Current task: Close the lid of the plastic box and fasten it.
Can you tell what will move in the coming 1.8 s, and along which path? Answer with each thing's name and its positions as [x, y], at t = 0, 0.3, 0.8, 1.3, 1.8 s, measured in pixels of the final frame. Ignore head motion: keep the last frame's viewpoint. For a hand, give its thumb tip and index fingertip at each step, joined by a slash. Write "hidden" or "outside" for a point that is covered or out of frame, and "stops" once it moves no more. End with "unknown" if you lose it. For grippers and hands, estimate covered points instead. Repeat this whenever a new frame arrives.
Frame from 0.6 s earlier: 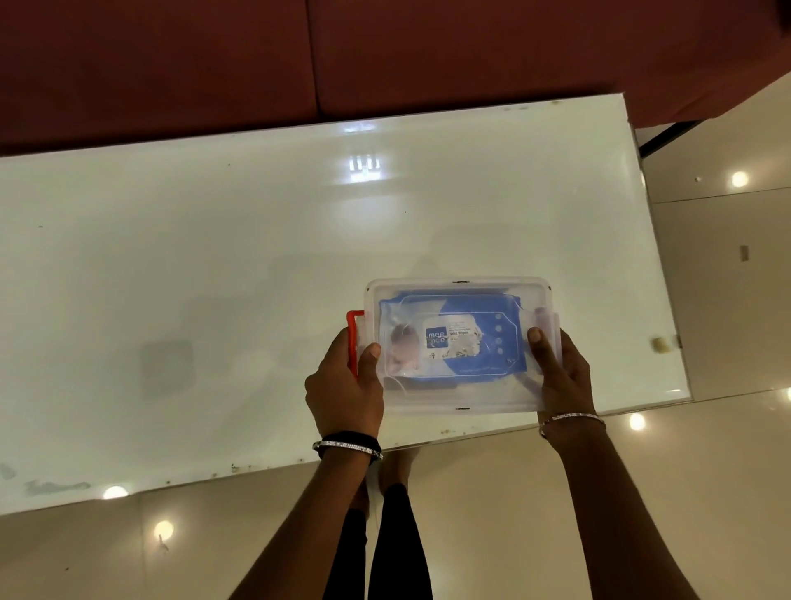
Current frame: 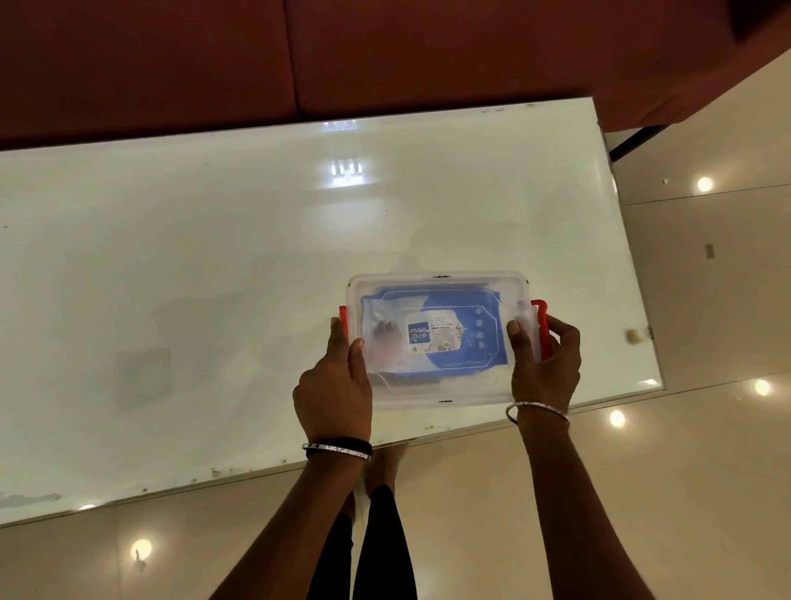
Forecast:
clear plastic box with lid and red latches: [441, 338] [438, 337] [356, 308] [313, 266] [315, 263]
left hand: [356, 340]/[333, 314] [357, 339]/[338, 317] [259, 316]/[238, 299] [217, 272]/[197, 254] [222, 272]/[195, 247]
right hand: [512, 322]/[540, 320] [522, 320]/[540, 316] [448, 282]/[464, 263] [403, 241]/[419, 223] [402, 241]/[421, 215]

